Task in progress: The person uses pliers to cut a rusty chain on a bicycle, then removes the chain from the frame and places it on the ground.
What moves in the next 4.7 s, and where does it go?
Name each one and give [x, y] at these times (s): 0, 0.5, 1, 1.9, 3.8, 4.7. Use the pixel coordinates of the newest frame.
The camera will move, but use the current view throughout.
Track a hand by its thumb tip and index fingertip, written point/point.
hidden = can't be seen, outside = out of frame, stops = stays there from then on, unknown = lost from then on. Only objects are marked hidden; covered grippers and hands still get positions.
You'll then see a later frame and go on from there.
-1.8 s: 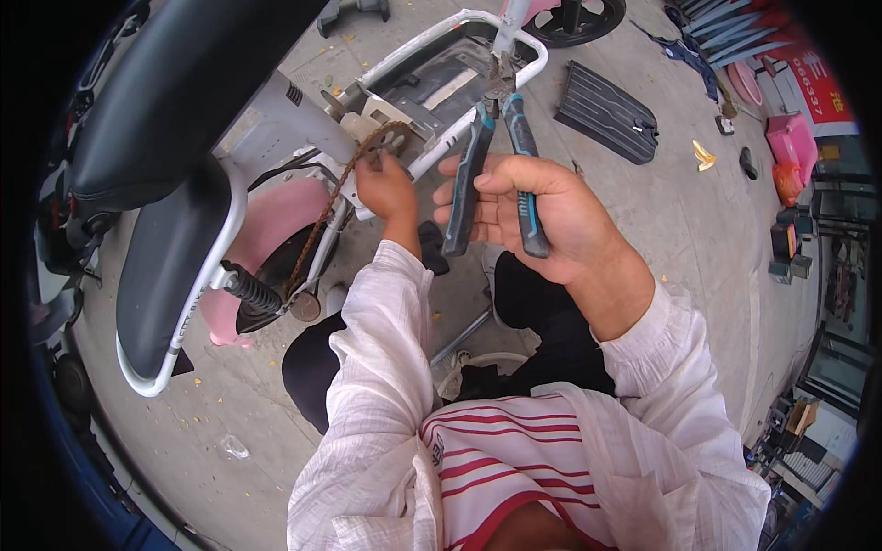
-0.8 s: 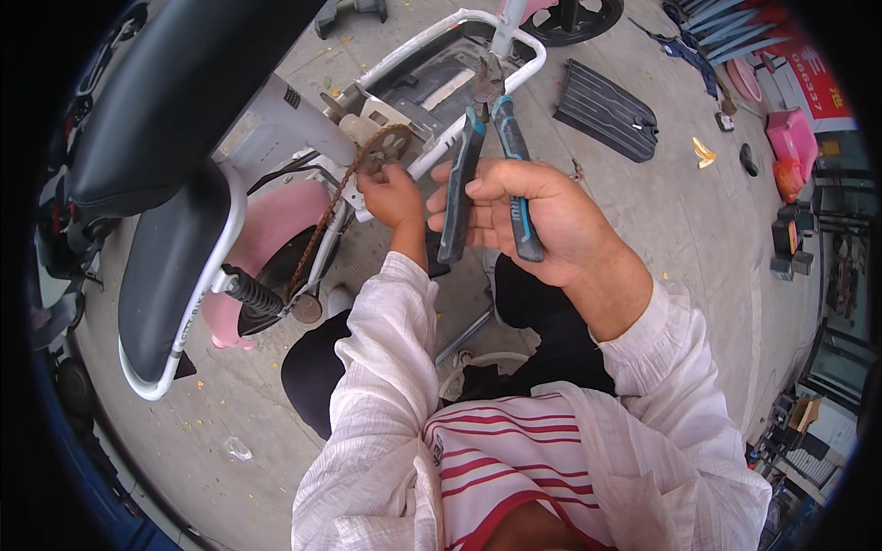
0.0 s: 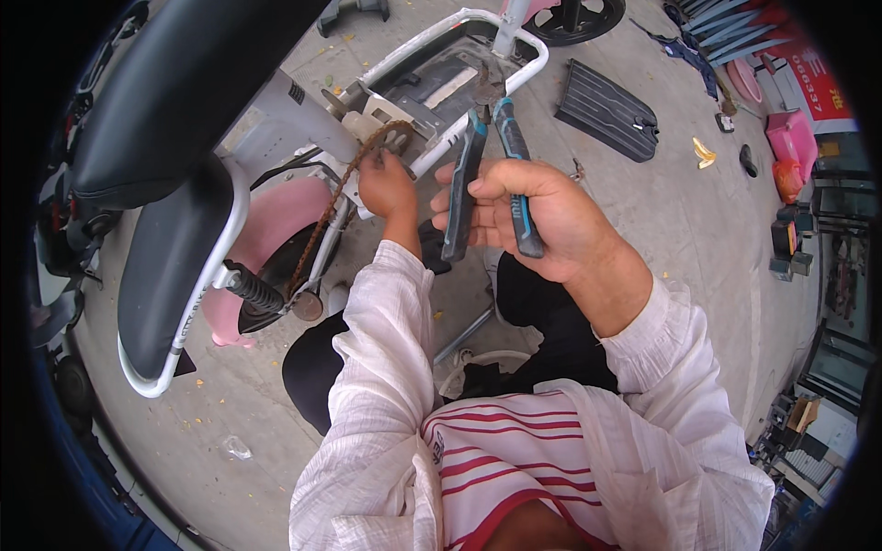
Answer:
left hand: [387, 150]/[378, 153] [389, 149]/[380, 152] [388, 147]/[376, 151] [390, 150]/[381, 154] [387, 147]/[379, 155] [441, 271]/[429, 263]

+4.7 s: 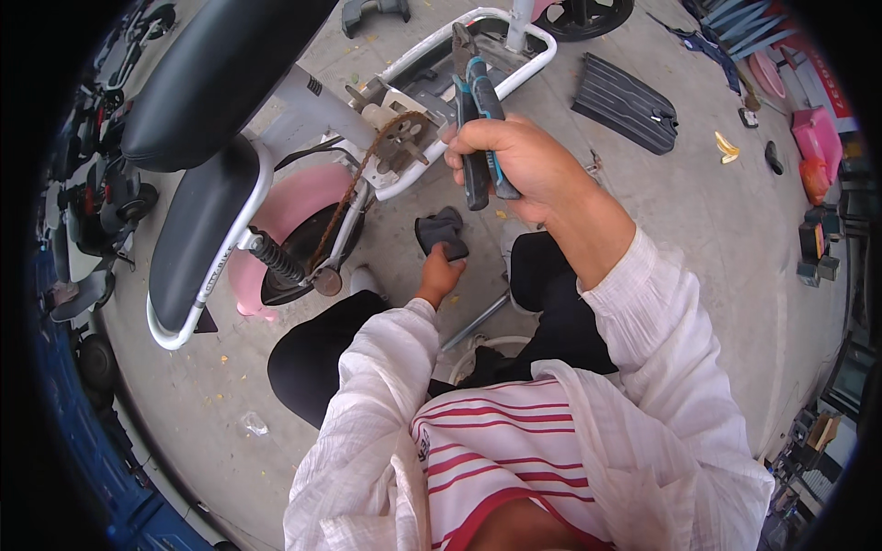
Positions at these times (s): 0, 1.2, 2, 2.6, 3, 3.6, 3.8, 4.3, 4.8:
teal and black cutting pliers: [475, 110] [416, 116] [542, 206] hidden hidden hidden hidden hidden [535, 198]
rusty bicycle chain: [350, 189] [350, 189] [350, 189] [350, 189] [354, 174] stops
dark metal crank axle: [384, 121] [384, 121] [384, 121] [385, 124] [383, 126] [396, 139] [399, 136] [393, 139] [382, 123]
left hand: [456, 254]/[446, 246] [139, 294]/[139, 286] [138, 280]/[144, 272] [144, 269]/[149, 264] [143, 270]/[149, 265] [150, 273]/[154, 266] [152, 274]/[151, 267] [153, 275]/[153, 270] [152, 266]/[157, 263]
right hand: [454, 140]/[441, 140] [475, 126]/[459, 112] [554, 235]/[569, 228] [427, 158]/[440, 154] [417, 136]/[433, 139] [360, 105]/[358, 105] [359, 104]/[357, 103] [359, 104]/[359, 101] [405, 128]/[401, 122]

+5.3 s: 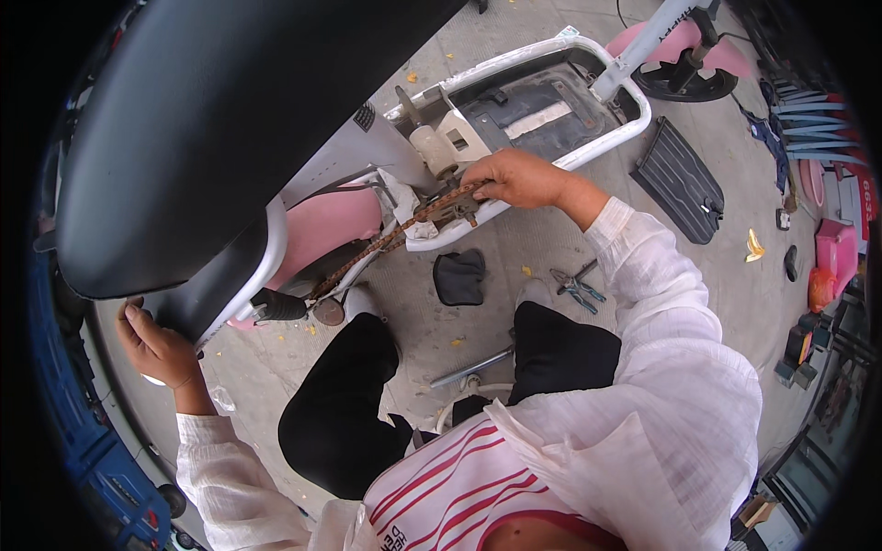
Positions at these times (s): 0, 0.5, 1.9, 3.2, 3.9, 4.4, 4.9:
dark metal crank axle: [437, 158] [437, 158] [434, 153] [427, 142] [431, 127] [459, 89] [610, 284]
left hand: [131, 309]/[137, 296] [130, 311]/[136, 297] [134, 305]/[136, 293] [134, 303]/[143, 293] [138, 301]/[141, 288] [140, 307]/[143, 295] [133, 287]/[136, 278]
right hand: [480, 197]/[469, 189] [452, 155]/[459, 150] [403, 100]/[409, 95] [478, 220]/[478, 192] [409, 105]/[408, 99] [461, 15]/[472, 17] [607, 273]/[615, 280]

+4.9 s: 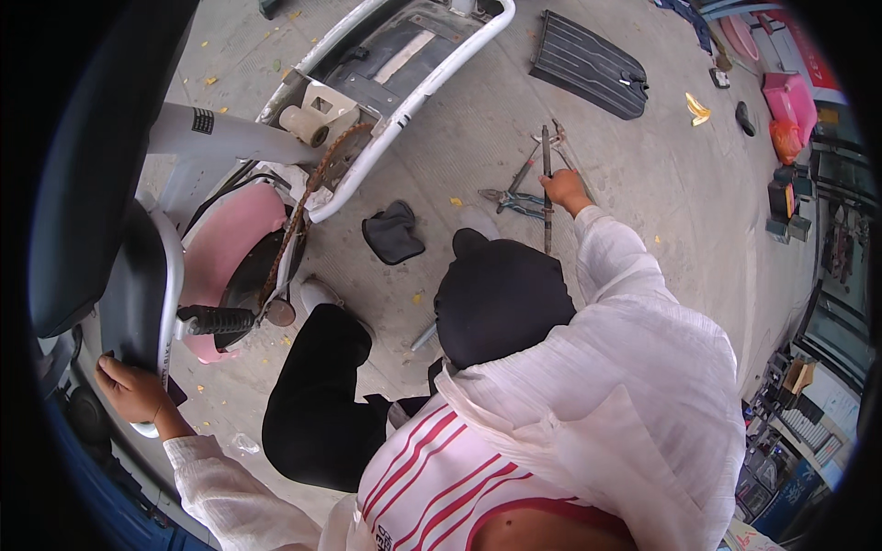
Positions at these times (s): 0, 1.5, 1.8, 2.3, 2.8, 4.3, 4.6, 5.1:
rusty bicycle chain: [299, 209] [245, 256] [239, 236] [249, 190] [251, 192] [235, 190] [231, 200] [291, 253]
rusty chainring sprocket: [342, 156] [257, 218] [254, 232] [264, 193] [261, 198] [576, 180] hidden hidden
left hand: [102, 358]/[105, 352] [102, 347]/[105, 343] [244, 270]/[229, 256] [255, 209]/[259, 207] [250, 215]/[254, 214] [223, 214]/[228, 203] [224, 234]/[224, 214] [233, 312]/[237, 295]
right hand: [540, 177]/[552, 182] [269, 182]/[259, 175] [276, 179]/[268, 171] [276, 195]/[302, 167] [268, 223]/[288, 198] [571, 156]/[570, 158] [438, 131]/[430, 145] [371, 243]/[390, 214]

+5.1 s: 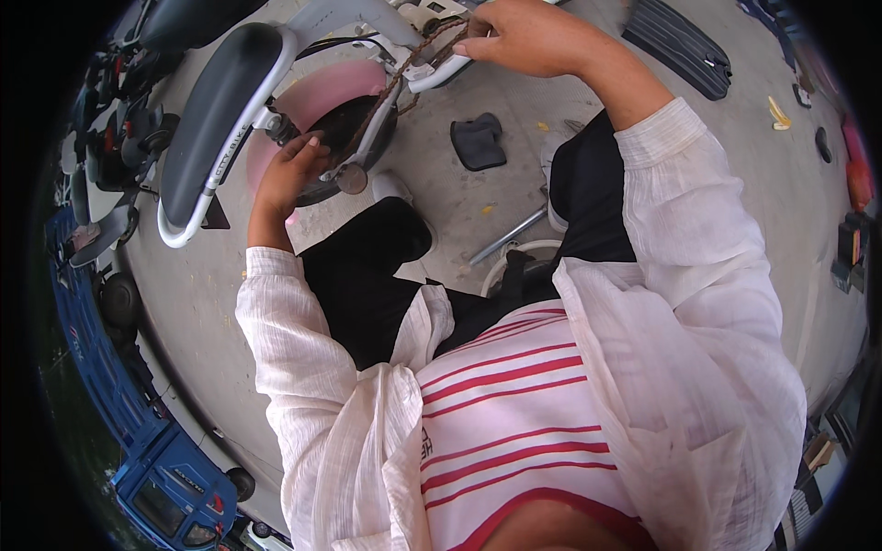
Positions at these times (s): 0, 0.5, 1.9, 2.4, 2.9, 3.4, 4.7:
rusty bicycle chain: [387, 90] [377, 96] [404, 80] [402, 80] [387, 76] [385, 67] [330, 100]
left hand: [313, 139]/[320, 135] [273, 193]/[282, 192] [374, 138]/[364, 126] [370, 129]/[353, 122] [338, 131]/[328, 125] [329, 120]/[317, 116] [326, 110]/[318, 105]
right hand: [468, 51]/[487, 47] [467, 55]/[493, 44] [475, 70]/[499, 56] [470, 65]/[498, 55] [449, 52]/[477, 41] [444, 52]/[472, 39] [357, 100]/[351, 85]

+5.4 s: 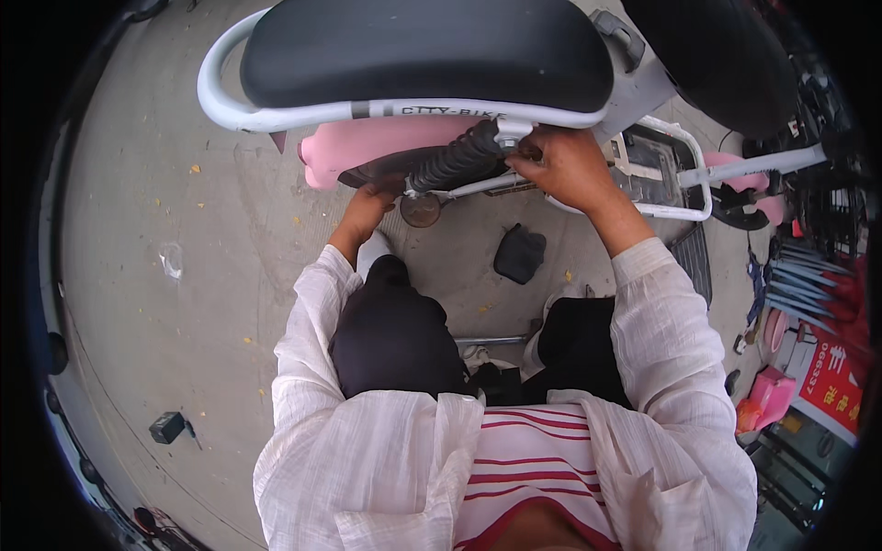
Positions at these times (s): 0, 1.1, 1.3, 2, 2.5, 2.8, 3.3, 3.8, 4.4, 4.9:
rusty bicycle chain: [475, 182] [477, 193] [475, 197] [476, 187] [482, 189] [497, 183] [490, 168] [484, 164] [556, 199] [564, 211]
left hand: [391, 199]/[399, 185] [401, 196]/[399, 191] [403, 198]/[400, 194] [397, 197]/[391, 192] [389, 191]/[400, 160] [398, 179]/[417, 142] [383, 174]/[387, 150] [390, 179]/[388, 155] [411, 204]/[400, 205] [458, 237]/[453, 216]
right hand: [515, 165]/[527, 154] [515, 169]/[516, 147] [507, 167]/[506, 137] [520, 188]/[520, 173] [586, 246]/[587, 202] [628, 294]/[633, 260] [642, 279]/[649, 251] [653, 287]/[657, 263] [655, 266]/[657, 250] [655, 256]/[657, 238]

